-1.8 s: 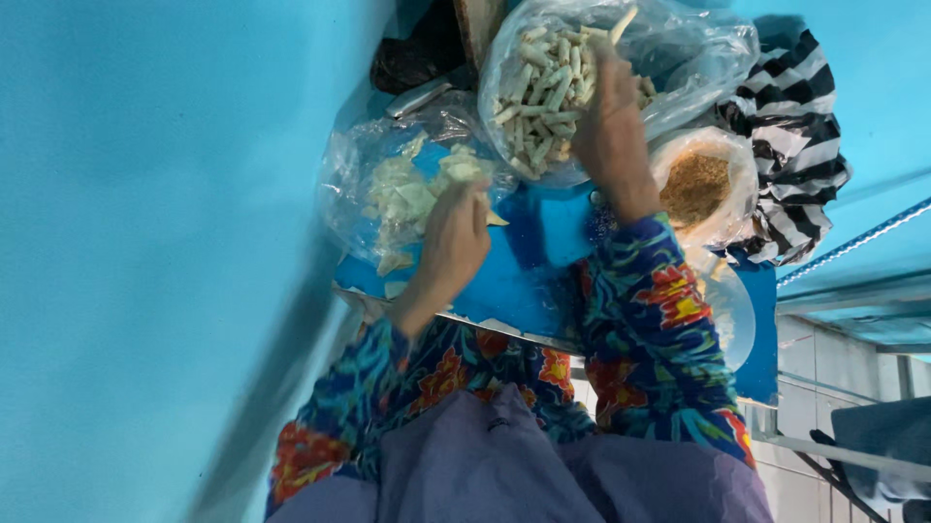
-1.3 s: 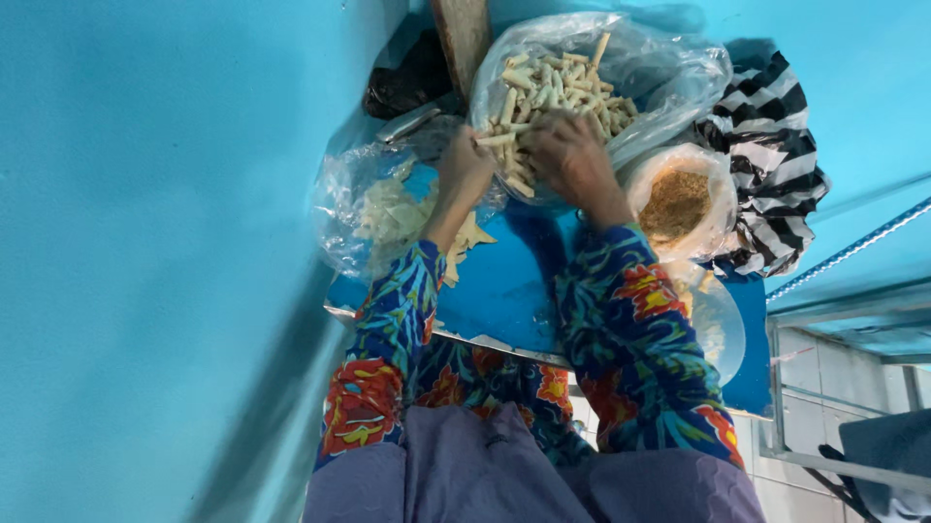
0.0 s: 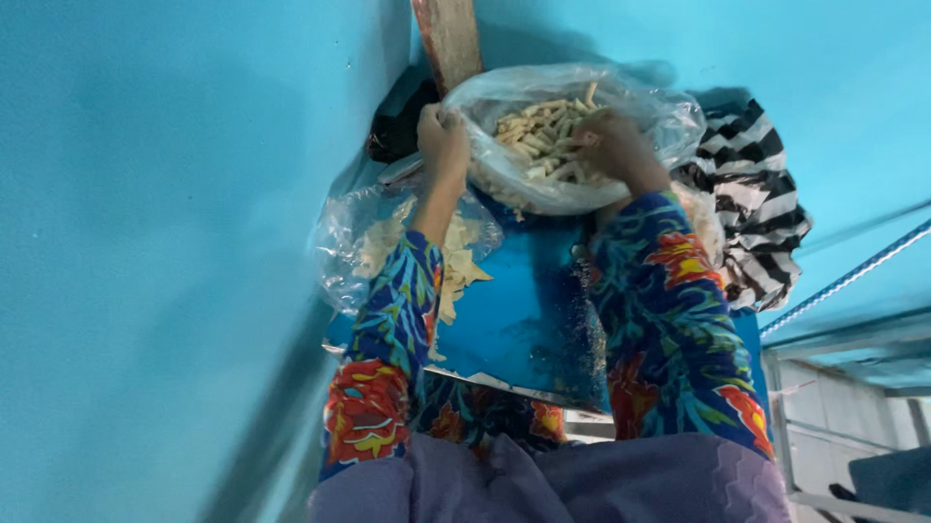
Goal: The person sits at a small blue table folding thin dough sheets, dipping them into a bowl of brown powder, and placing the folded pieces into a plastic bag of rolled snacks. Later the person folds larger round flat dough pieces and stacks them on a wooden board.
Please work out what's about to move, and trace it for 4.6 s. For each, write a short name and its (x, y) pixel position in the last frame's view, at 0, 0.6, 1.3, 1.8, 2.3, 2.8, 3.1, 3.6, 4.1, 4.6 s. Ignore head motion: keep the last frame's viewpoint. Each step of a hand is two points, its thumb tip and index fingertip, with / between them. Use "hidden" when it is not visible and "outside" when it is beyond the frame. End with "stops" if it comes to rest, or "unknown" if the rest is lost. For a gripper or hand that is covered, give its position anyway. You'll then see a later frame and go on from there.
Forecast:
clear plastic bag of rolled snacks: (564, 139) (582, 111) (565, 131) (568, 124) (568, 139) stops
black and white striped bag: (752, 198) (752, 198) (752, 198) (752, 198) (752, 198) (752, 198) (753, 204) (764, 189) (822, 197) (809, 164)
left hand: (462, 101)/(455, 107) outside (445, 78)/(397, 97) (461, 95)/(463, 94) (554, 225)/(562, 202) (516, 304)/(516, 278) (597, 309)/(601, 286) (733, 244)/(732, 233) (762, 178)/(779, 158) (732, 187)/(766, 150)
right hand: (572, 144)/(570, 126) (727, 74)/(751, 51) (729, 95)/(735, 85) (723, 111)/(728, 103) (598, 104)/(587, 58) (912, 158)/(899, 126) (757, 232)/(788, 180) (756, 236)/(765, 207) (865, 177)/(867, 163) (750, 188)/(742, 180)

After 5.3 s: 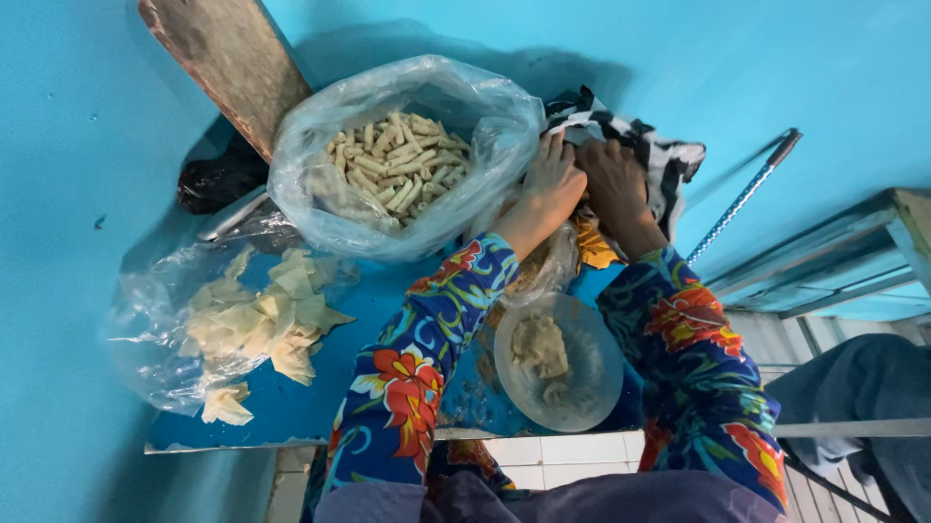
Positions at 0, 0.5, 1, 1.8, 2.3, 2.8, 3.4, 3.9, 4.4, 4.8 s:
black and white striped bag: (628, 145) (620, 134) (626, 130) (620, 140) (612, 143) (612, 138) (604, 134) (607, 111) (605, 107) (644, 127)
stack of round dough sheets: hidden (570, 156) (571, 149) (590, 148) (583, 159) (580, 162) (583, 157) (587, 152) (590, 166) (595, 167)
left hand: (571, 186)/(566, 180) (559, 204)/(557, 195) (571, 205)/(568, 191) (574, 147)/(577, 140) (581, 173)/(565, 156) (582, 170)/(562, 156) (588, 167)/(564, 155) (587, 156)/(557, 150) (587, 154)/(553, 154) (636, 105)/(600, 126)
right hand: (592, 182)/(584, 151) (592, 152)/(587, 126) (577, 162)/(589, 124) (583, 181)/(573, 161) (584, 174)/(588, 169) (590, 162)/(595, 167) (590, 119)/(576, 131) (589, 109)/(581, 115) (596, 140)/(593, 124) (592, 180)/(589, 149)

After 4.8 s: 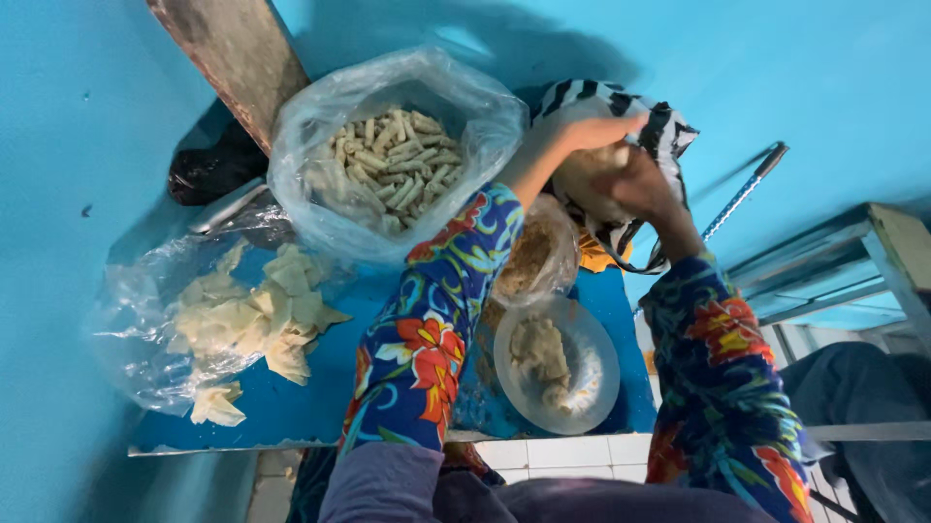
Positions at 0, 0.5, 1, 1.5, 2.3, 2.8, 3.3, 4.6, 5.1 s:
black and white striped bag: (647, 134) (573, 170) (591, 198) stops
stack of round dough sheets: (594, 171) (662, 113) (663, 167) (442, 361) (355, 421) (354, 454) (321, 482) (294, 424) (375, 396)
wooden cutting board: (233, 58) (233, 58) (233, 58) (233, 58) (233, 58) hidden hidden (425, 391) (310, 442)
left hand: (637, 111)/(600, 131) (546, 145)/(543, 142) (532, 170)/(523, 166) (358, 416)/(394, 381) (257, 464)/(322, 408) (278, 502)/(317, 461) outside/(269, 487) (182, 500)/(214, 421) (304, 430)/(346, 385)
right hand: (590, 184)/(588, 153) (733, 115)/(703, 124) (681, 160)/(679, 154) (475, 416)/(472, 368) (367, 324)/(359, 293) unknown

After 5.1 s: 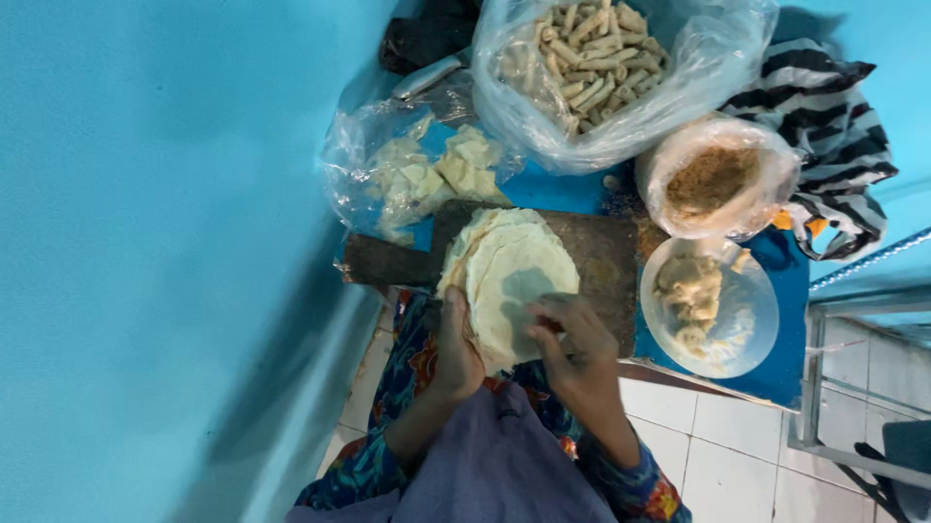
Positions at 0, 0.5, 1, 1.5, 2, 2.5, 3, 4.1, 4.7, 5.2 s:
stack of round dough sheets: (509, 285) (510, 288) (524, 301) (525, 306) (505, 300) (505, 299) (434, 262) (424, 254) (422, 244) (422, 244)
thin round dough sheet: hidden hidden hidden hidden hidden hidden (622, 305) hidden (550, 267) (550, 267)
thin round dough sheet: hidden hidden hidden hidden hidden hidden hidden (530, 251) (541, 297) (553, 298)
left hand: (447, 292)/(484, 268) (480, 303)/(473, 272) (511, 341)/(494, 291) (520, 356)/(491, 301) (512, 346)/(480, 289) (492, 324)/(478, 286) (391, 272)/(387, 248) (368, 233)/(368, 220) (509, 302)/(512, 289) (503, 302)/(519, 301)
right hand: (538, 325)/(537, 305) (515, 307)/(516, 283) (535, 306)/(544, 310) (551, 307)/(549, 317) (547, 314)/(555, 300) (547, 310)/(562, 292) (652, 285)/(651, 282) (582, 252)/(580, 254) (580, 277)/(586, 255) (593, 274)/(603, 259)

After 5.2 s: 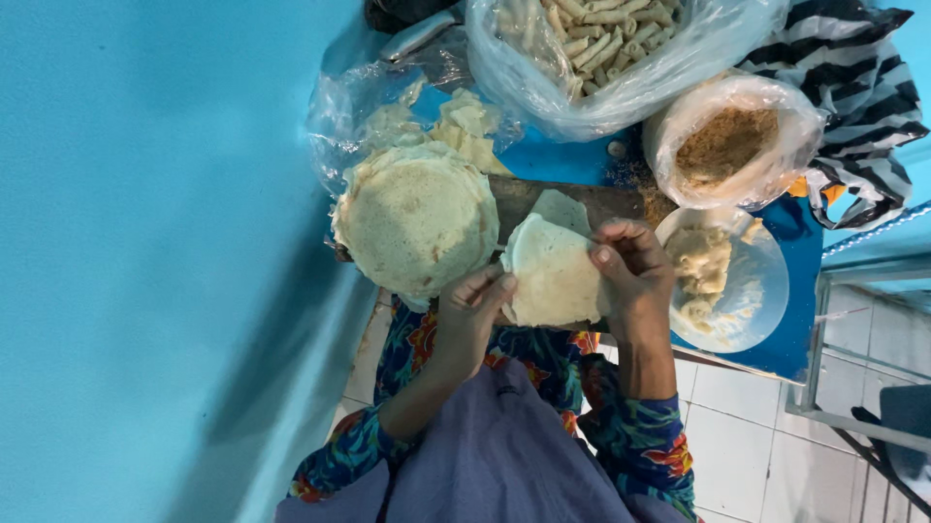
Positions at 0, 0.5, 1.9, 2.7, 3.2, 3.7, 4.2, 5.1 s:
thin round dough sheet: (561, 209) (561, 209) (561, 209) (561, 209) (561, 209) (561, 209) (561, 209) (585, 233)
thin round dough sheet: (554, 273) (540, 269) (524, 306) (532, 314) (608, 326) (618, 340) (576, 340) (627, 287)
thin round dough sheet: hidden hidden hidden (503, 306) (491, 336) (403, 216) (463, 258) (472, 252)
left hand: (502, 278)/(519, 277) (528, 297)/(533, 288) (525, 316)/(521, 311) (512, 320)/(516, 299) (448, 347)/(451, 324) (418, 263)/(421, 230) (508, 287)/(507, 280) (548, 209)/(551, 202)
right hand: (596, 248)/(607, 232) (550, 308)/(561, 287) (553, 321)/(553, 313) (565, 316)/(562, 322) (687, 295)/(681, 301) (620, 293)/(621, 271) (565, 302)/(567, 279) (655, 236)/(659, 232)

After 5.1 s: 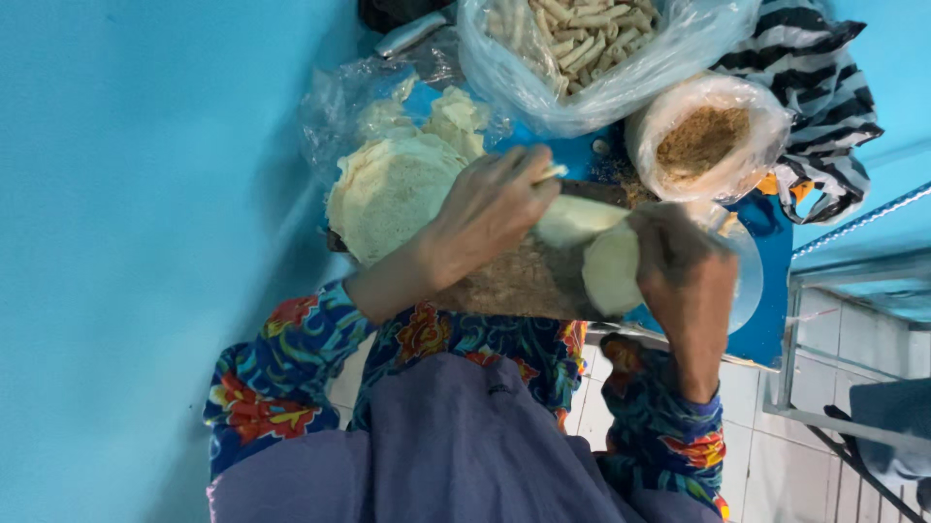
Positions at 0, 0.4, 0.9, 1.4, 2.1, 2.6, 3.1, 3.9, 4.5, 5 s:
thin round dough sheet: (575, 218) (560, 252) (514, 240) hidden hidden hidden hidden hidden hidden hidden
thin round dough sheet: (614, 269) (606, 296) (558, 239) (547, 250) (550, 249) (544, 236) (545, 234) (551, 223) stops
thin round dough sheet: (462, 247) (465, 245) (468, 204) (470, 201) (466, 194) (468, 200) (471, 204) (483, 207) (550, 282) (534, 253)
left hand: (538, 201)/(541, 193) (519, 276)/(513, 274) (460, 244)/(475, 217) (466, 240)/(487, 200) (485, 235)/(496, 201) (485, 235)/(497, 205) (491, 237)/(501, 209) (501, 240)/(512, 213) (516, 257)/(533, 269) (533, 287)/(529, 228)
right hand: (639, 225)/(643, 221) (623, 269)/(625, 249) (609, 235)/(618, 209) (587, 240)/(598, 215) (591, 254)/(608, 223) (527, 288)/(537, 274) (515, 281)/(526, 278) (508, 272)/(516, 267) (577, 251)/(586, 228) (536, 301)/(544, 286)

